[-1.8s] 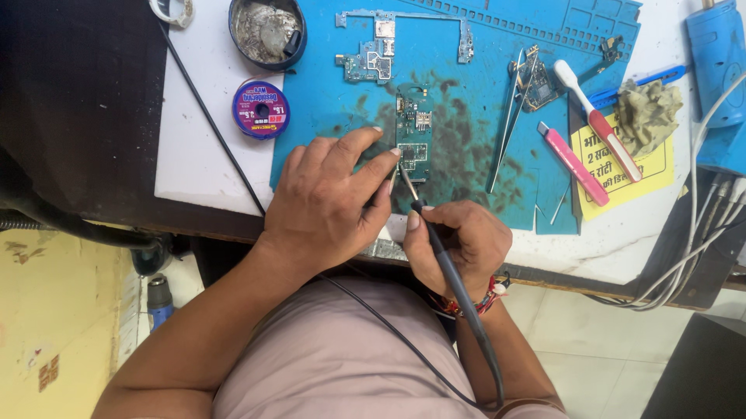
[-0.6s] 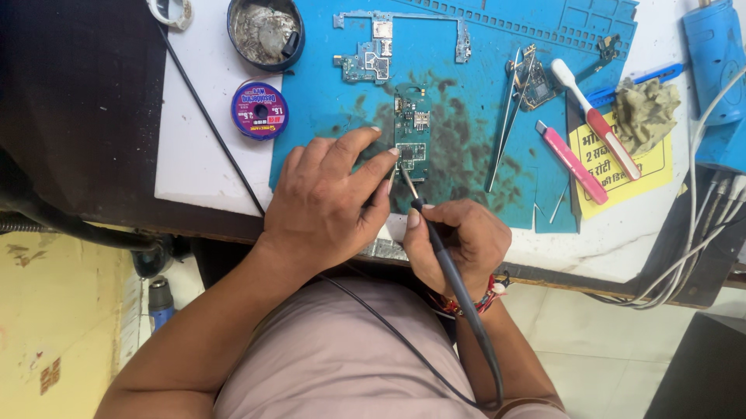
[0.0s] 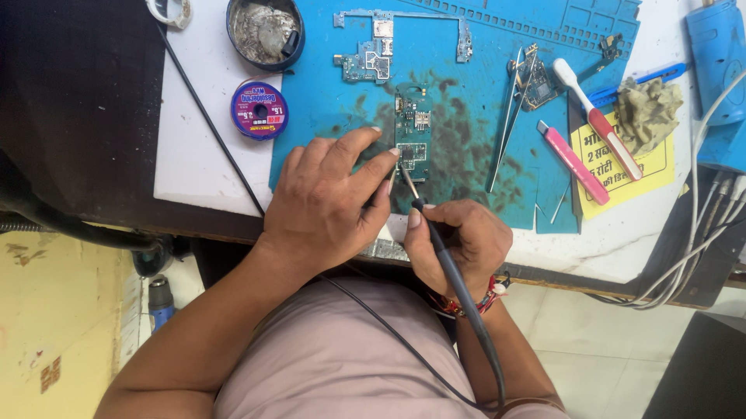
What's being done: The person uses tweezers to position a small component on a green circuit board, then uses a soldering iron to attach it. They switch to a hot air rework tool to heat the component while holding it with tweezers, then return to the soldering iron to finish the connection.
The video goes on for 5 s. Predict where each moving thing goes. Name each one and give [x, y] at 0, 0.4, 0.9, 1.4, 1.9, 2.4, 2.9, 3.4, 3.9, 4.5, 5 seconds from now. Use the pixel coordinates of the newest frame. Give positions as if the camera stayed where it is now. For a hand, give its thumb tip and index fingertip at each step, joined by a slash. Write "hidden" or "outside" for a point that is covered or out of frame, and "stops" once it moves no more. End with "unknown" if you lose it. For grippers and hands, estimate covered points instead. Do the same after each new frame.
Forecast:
soldering iron: [446, 262] [463, 259] [437, 215] [472, 225] [464, 261] stops
green circuit board: [411, 134] [412, 134] [411, 136] [406, 162] [406, 156] stops
short strip of desoldering wick: [392, 180] [392, 181] [372, 182] [388, 193] [395, 188] stops
left hand: [386, 186]/[392, 154] [385, 187]/[391, 153] [368, 186]/[373, 152] [384, 198]/[391, 143] [391, 190]/[390, 141] stops
right hand: [418, 210]/[434, 214] [432, 205]/[445, 199] [397, 179]/[439, 145] [447, 190]/[471, 155] [436, 215]/[455, 215] [430, 215]/[450, 219] [429, 215]/[450, 220] [437, 212]/[455, 218] stops

